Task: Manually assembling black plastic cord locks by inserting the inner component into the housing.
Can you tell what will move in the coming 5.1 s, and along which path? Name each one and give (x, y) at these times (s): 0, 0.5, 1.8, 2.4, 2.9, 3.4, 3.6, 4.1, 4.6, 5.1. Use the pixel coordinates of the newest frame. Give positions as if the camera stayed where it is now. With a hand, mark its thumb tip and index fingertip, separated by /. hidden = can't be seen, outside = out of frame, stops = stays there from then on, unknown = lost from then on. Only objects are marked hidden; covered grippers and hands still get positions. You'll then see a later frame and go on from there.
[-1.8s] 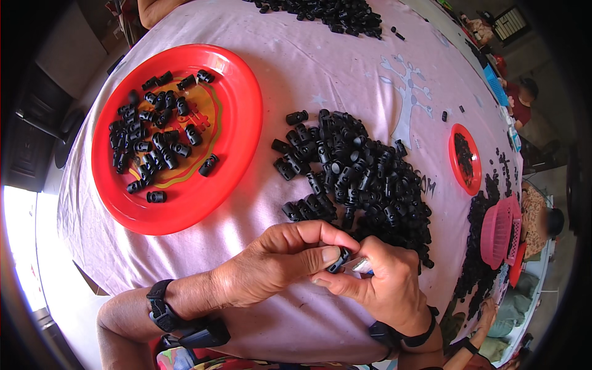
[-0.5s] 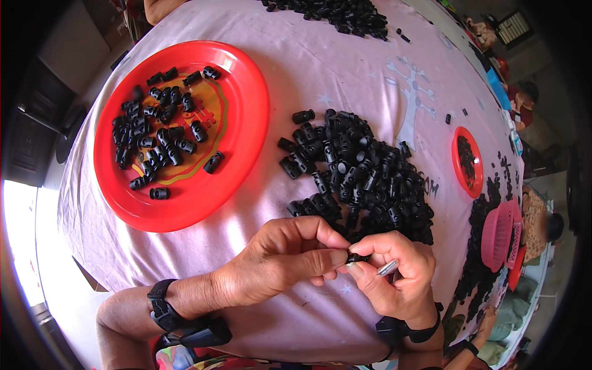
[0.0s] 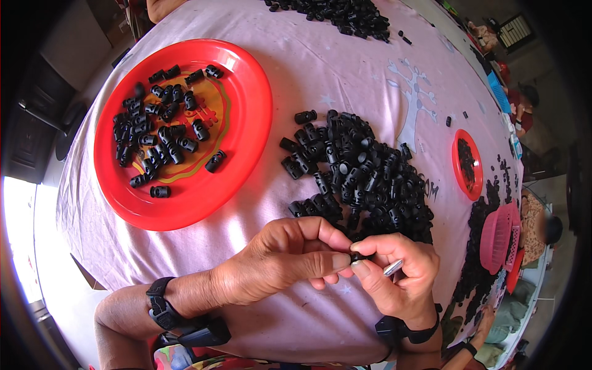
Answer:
small silver metal blade tool: (392, 268) (397, 265) (402, 263) (401, 266) (404, 260) (373, 262) stops
right hand: (361, 262)/(364, 249) (362, 259)/(363, 244) (365, 257)/(364, 247) (363, 257)/(363, 244) (357, 267)/(370, 247) (328, 281)/(371, 263) (329, 280)/(372, 265) (327, 281)/(377, 268) stops

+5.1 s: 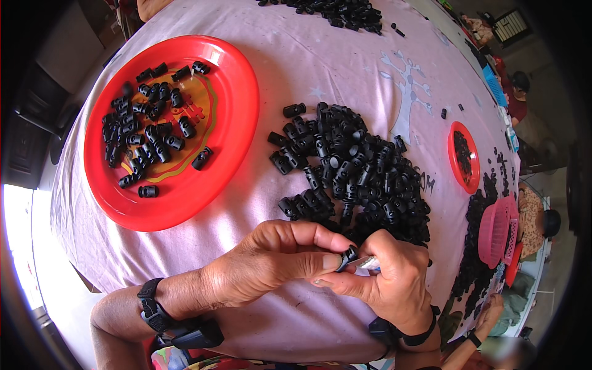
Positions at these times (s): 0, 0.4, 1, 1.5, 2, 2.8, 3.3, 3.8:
small silver metal blade tool: (366, 263) (366, 263) (364, 264) (366, 263) (365, 264) (376, 277) (384, 281) (388, 277)
right hand: (320, 280)/(374, 266) (321, 278)/(374, 267) (319, 284)/(371, 265) (321, 283)/(372, 264) (319, 284)/(372, 263) (330, 273)/(359, 253) (345, 265)/(352, 251) (348, 267)/(355, 242)

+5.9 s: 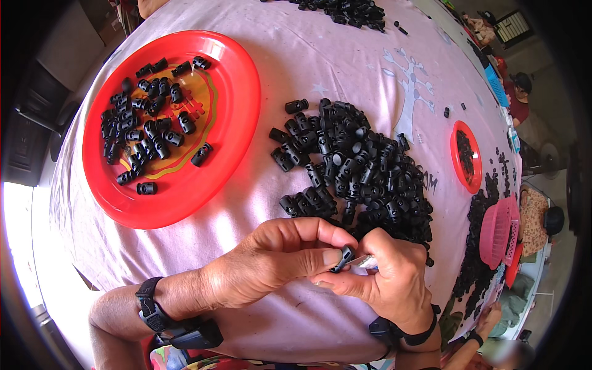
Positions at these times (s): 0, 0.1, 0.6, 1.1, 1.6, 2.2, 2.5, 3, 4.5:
small silver metal blade tool: (364, 262) (365, 262) (365, 262) (364, 263) (365, 262) (402, 263) (400, 248) (396, 255) (369, 259)
left hand: (334, 258)/(351, 246) (334, 258)/(351, 246) (333, 258)/(351, 248) (335, 258)/(350, 246) (335, 257)/(351, 246) (337, 244)/(353, 234) (340, 251)/(355, 241) (331, 247)/(354, 242) (335, 258)/(352, 243)
right hand: (318, 279)/(369, 262) (318, 280)/(369, 262) (319, 279)/(372, 265) (318, 280)/(372, 264) (318, 280)/(370, 263) (353, 265)/(367, 226) (354, 251)/(355, 241) (356, 253)/(350, 234) (325, 277)/(378, 261)

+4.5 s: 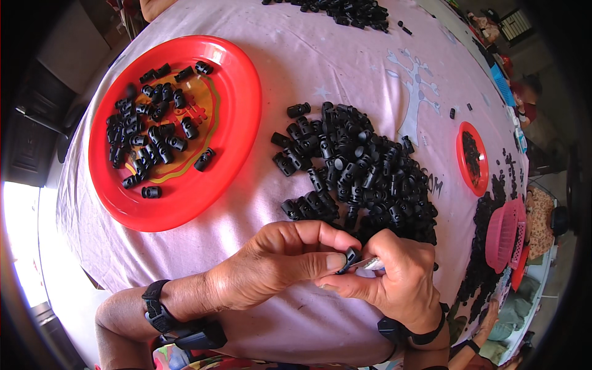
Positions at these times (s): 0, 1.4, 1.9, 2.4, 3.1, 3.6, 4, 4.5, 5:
small silver metal blade tool: (370, 264) (368, 264) (369, 263) (370, 262) (368, 263) (368, 272) (387, 270) (399, 266) (390, 268)
right hand: (326, 280)/(379, 265) (323, 286)/(377, 265) (325, 280)/(379, 267) (324, 284)/(378, 264) (322, 285)/(377, 265) (326, 282)/(371, 265) (347, 270)/(359, 248) (359, 262)/(361, 245) (355, 262)/(363, 248)

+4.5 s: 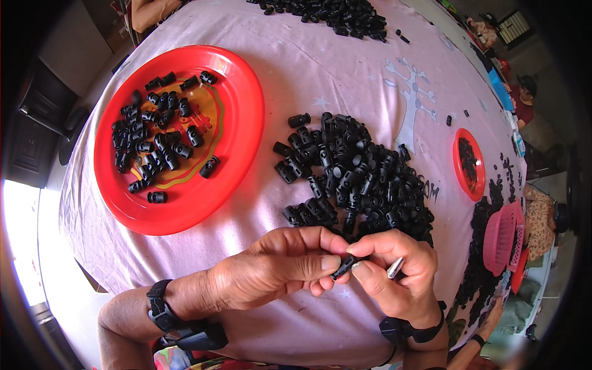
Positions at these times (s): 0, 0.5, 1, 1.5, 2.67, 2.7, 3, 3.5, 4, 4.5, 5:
small silver metal blade tool: (395, 268) (387, 270) (393, 265) (396, 265) (367, 267) stops
left hand: (334, 259)/(349, 254) (336, 264)/(346, 253) (330, 266)/(346, 249) (329, 270)/(347, 248) (333, 271)/(352, 257) (334, 271)/(352, 257) (333, 269)/(351, 256) (335, 265)/(350, 255) stops
right hand: (356, 264)/(357, 248) (353, 266)/(360, 251) (355, 261)/(359, 245) (359, 259)/(361, 243) (325, 287)/(365, 263) (325, 287)/(365, 262) (324, 285)/(368, 263) (325, 286)/(365, 262) (325, 285)/(371, 265) (322, 290)/(372, 267) (323, 289)/(376, 267)

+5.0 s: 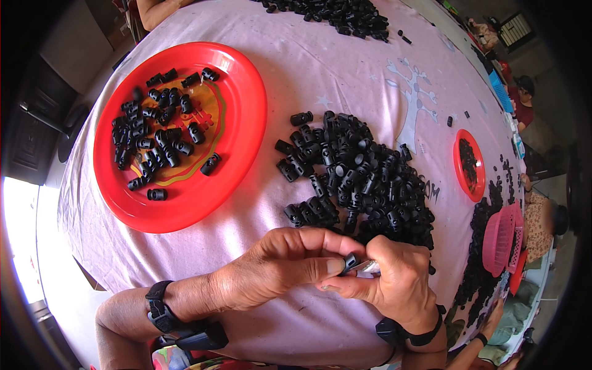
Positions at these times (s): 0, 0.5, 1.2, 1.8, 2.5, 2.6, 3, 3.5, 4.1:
small silver metal blade tool: (367, 266) (365, 268) (368, 269) (367, 268) (366, 268) (365, 268) (368, 269) (366, 268) (389, 270)
right hand: (323, 289)/(378, 267) (321, 288)/(376, 269) (322, 289)/(378, 271) (321, 291)/(376, 269) (322, 289)/(378, 270) (322, 289)/(377, 270) (321, 289)/(377, 271) (322, 288)/(375, 270) (346, 274)/(369, 252)

